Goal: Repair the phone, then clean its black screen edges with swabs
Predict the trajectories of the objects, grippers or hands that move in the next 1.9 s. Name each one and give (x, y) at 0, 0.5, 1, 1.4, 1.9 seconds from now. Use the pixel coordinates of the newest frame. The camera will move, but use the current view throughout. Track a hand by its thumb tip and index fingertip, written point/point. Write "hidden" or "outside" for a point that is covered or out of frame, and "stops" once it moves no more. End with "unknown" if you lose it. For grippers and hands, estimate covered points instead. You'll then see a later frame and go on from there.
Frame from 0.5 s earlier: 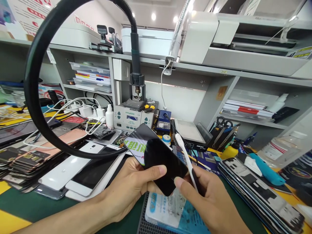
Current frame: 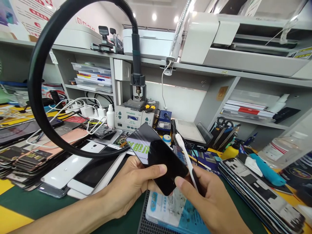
right hand: (175, 176)/(185, 191) (183, 174)/(190, 196) (172, 178)/(177, 188) (179, 170)/(187, 194) (174, 173)/(183, 192)

